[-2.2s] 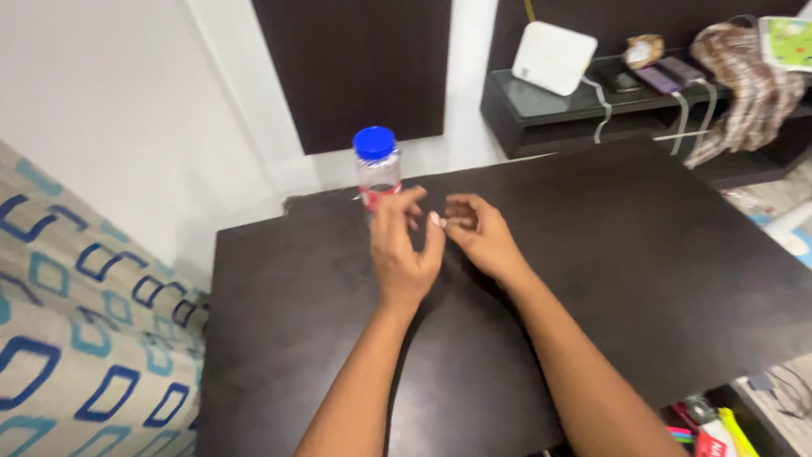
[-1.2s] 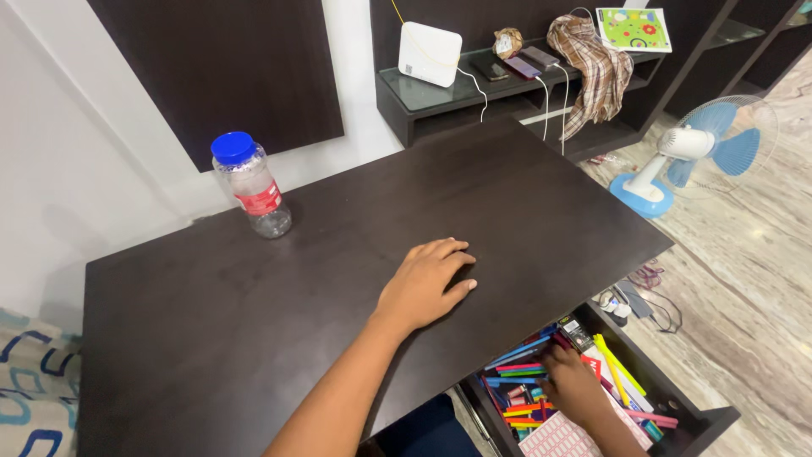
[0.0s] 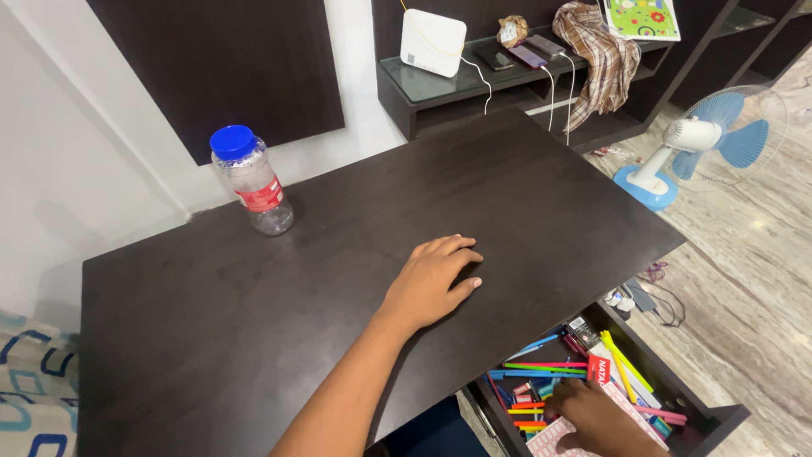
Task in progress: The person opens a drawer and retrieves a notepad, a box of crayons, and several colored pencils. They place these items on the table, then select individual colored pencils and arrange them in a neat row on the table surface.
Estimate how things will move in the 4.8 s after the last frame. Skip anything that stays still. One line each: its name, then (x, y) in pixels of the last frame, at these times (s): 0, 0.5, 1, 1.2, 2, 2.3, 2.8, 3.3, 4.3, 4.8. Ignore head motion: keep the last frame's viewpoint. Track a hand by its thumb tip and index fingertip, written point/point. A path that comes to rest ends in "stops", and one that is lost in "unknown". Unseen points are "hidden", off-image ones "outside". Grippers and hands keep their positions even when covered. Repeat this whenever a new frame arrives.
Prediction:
pink and white label sheet: (586, 434) (647, 380) (390, 255) (294, 298) (116, 306) (114, 309) (140, 312) (143, 299) stops
left hand: (477, 282)/(477, 260) (473, 268)/(475, 253) (336, 208)/(376, 207) (289, 258)/(293, 238) (178, 302)/(127, 276) (169, 303)/(128, 283) (181, 312)/(156, 292) (159, 311)/(142, 285) (153, 310)/(129, 294) (392, 240)/(390, 219)
right hand: (565, 451)/(548, 420) (647, 351)/(644, 330) (402, 202)/(395, 201) (365, 206)/(355, 226) (357, 224)/(352, 238) (357, 221)/(352, 237) (358, 220)/(352, 238) (357, 221)/(351, 238) (358, 222)/(352, 240) (508, 219)/(492, 224)

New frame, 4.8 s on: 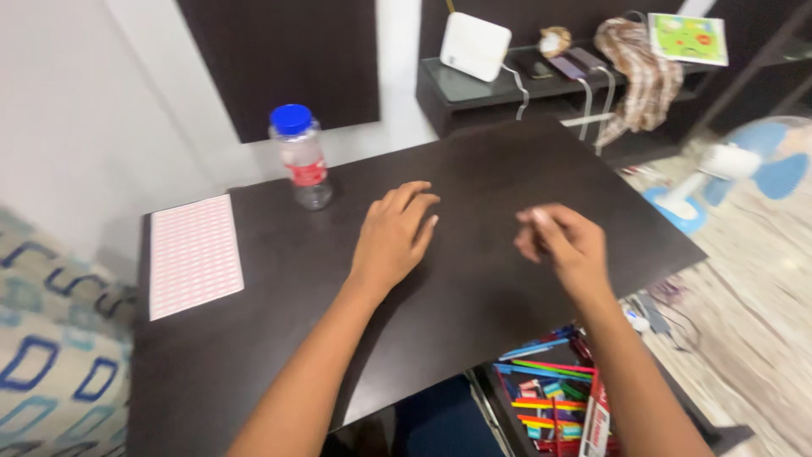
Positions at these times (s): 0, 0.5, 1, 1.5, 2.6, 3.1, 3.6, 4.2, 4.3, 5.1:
red and white Nataraj pencil box: (596, 423) (596, 423) (607, 410) (678, 268) (506, 134) stops
colorful DOMS pencil box: hidden (609, 345) (609, 345) (609, 345) (609, 345) (609, 345) (609, 345) (613, 355) (609, 361) (659, 349)
left hand: (431, 221)/(431, 202) (459, 222)/(459, 202) (452, 218)/(453, 199) (442, 212)/(442, 193) (430, 202)/(430, 185) (430, 201)/(430, 183) (439, 207)/(440, 189) (444, 211)/(447, 195) stops
right hand: (540, 214)/(524, 218) (635, 396)/(634, 392) (591, 398)/(617, 388) (663, 262)/(713, 241) (510, 147)/(493, 129) (510, 145)/(482, 114) (680, 275)/(683, 271) (603, 383)/(627, 355) (603, 376)/(629, 361) (665, 371)/(655, 350)

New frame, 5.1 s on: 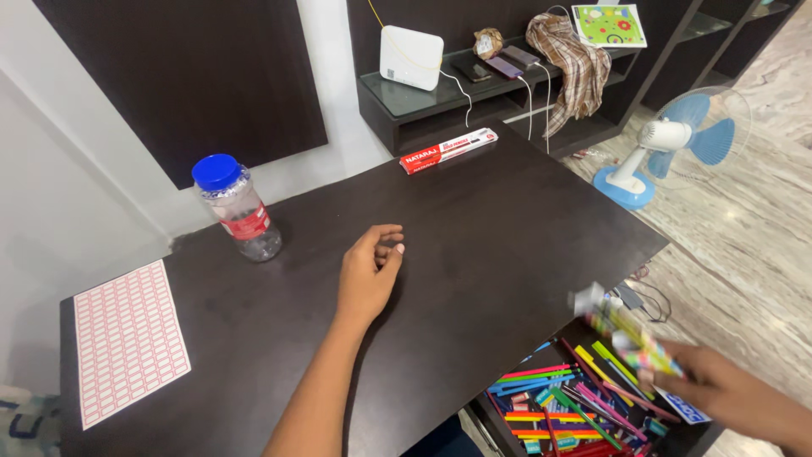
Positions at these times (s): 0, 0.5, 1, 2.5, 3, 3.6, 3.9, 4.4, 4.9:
colorful DOMS pencil box: (638, 352) (489, 237) (478, 233) (459, 156) stops
left hand: (399, 248)/(398, 229) (395, 247)/(394, 229) (437, 272)/(423, 240) (427, 185)/(419, 168) (428, 186)/(421, 168) (440, 199)/(433, 172) (465, 254)/(462, 239) (464, 263)/(462, 248) (462, 263)/(461, 248)
right hand: (648, 372)/(634, 348) (491, 235)/(503, 211) (488, 235)/(486, 223) (474, 209)/(480, 184) (475, 209)/(480, 187) (472, 213)/(479, 200) (473, 213)/(473, 201) (675, 338)/(661, 342) (593, 364)/(599, 367)

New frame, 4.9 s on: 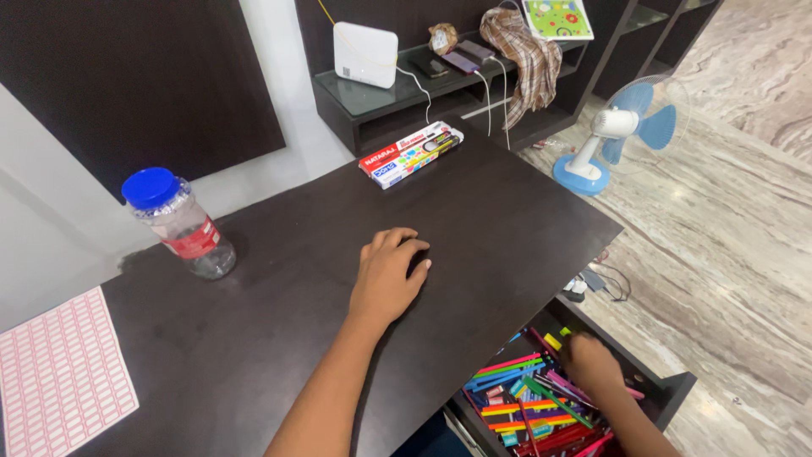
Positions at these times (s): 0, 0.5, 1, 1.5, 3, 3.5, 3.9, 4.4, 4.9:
golden yellow pen: (566, 353) (569, 357) (589, 342) (501, 240) (321, 259) (338, 255) stops
maroon pen: (544, 349) (544, 349) (544, 349) (544, 349) (544, 349) (544, 349) (539, 347) (620, 316) (425, 206)
left hand: (428, 264)/(426, 248) (428, 261)/(425, 247) (429, 263)/(426, 249) (413, 240)/(415, 230) (318, 233)/(301, 217) (325, 236)/(314, 214) stops
right hand: (563, 350)/(570, 352) (557, 357)/(568, 351) (596, 327)/(587, 325) (504, 235)/(500, 215) (431, 244)/(431, 228) (584, 345)/(581, 337) (538, 352)/(554, 349) (623, 312)/(619, 306) (422, 209)/(426, 206)

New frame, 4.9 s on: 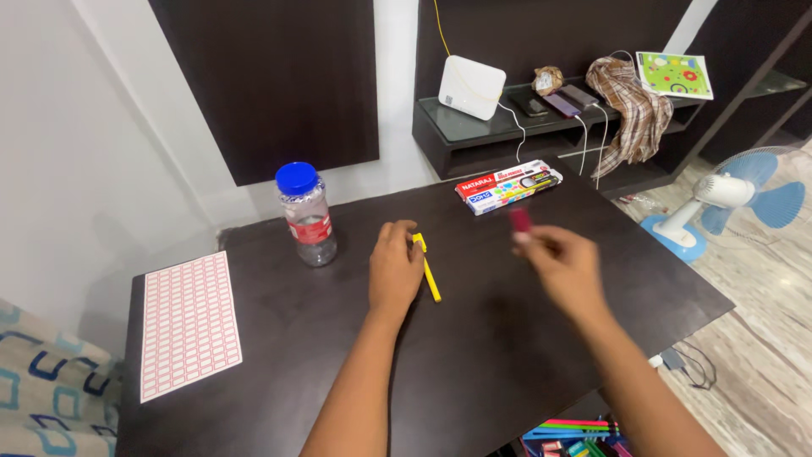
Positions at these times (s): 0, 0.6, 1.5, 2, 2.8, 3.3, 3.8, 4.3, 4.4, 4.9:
maroon pen: (525, 236) (445, 250) (443, 257) stops
neon yellow-green pen: (661, 415) (661, 415) (661, 415) (661, 415) (651, 408) (724, 343) (461, 241) (457, 244) (457, 244) (461, 250)
left hand: (419, 245)/(414, 226) (416, 244)/(411, 224) (460, 246)/(458, 229) (556, 303)/(555, 281) (501, 254)/(498, 234) (415, 226)/(412, 214) (408, 235)/(405, 224) (417, 240)/(411, 224) (421, 241)/(414, 226) (428, 244)/(423, 229)
right hand: (520, 238)/(522, 236) (436, 249)/(441, 232) (658, 320)/(648, 328) (640, 440)/(656, 415) (646, 415)/(651, 399) (715, 354)/(715, 346) (461, 243)/(464, 231) (456, 244)/(459, 237) (457, 244)/(458, 238) (580, 274)/(567, 278)

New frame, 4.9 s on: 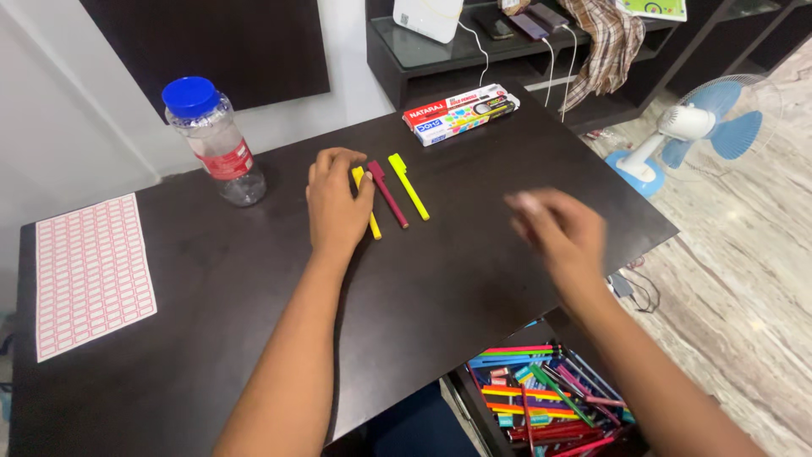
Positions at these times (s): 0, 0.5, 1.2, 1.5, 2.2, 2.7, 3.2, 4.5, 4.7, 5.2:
light blue pen: (500, 361) (500, 361) (500, 361) (513, 356) (542, 353) (704, 223) (428, 184) (436, 186) stops
left hand: (369, 179)/(362, 162) (371, 181)/(366, 163) (368, 179)/(363, 161) (369, 178)/(363, 160) (366, 178)/(361, 160) (369, 178)/(362, 160) (363, 181)/(357, 161) (487, 242)/(492, 220) (484, 240)/(490, 217) (475, 235)/(480, 212)
right hand: (527, 206)/(515, 211) (526, 371)/(523, 358) (530, 359)/(521, 343) (529, 365)/(527, 344) (558, 341)/(565, 344) (712, 281)/(700, 271) (447, 193)/(456, 192) (530, 406)/(531, 353) (550, 372)/(551, 370) (543, 391)/(541, 375)

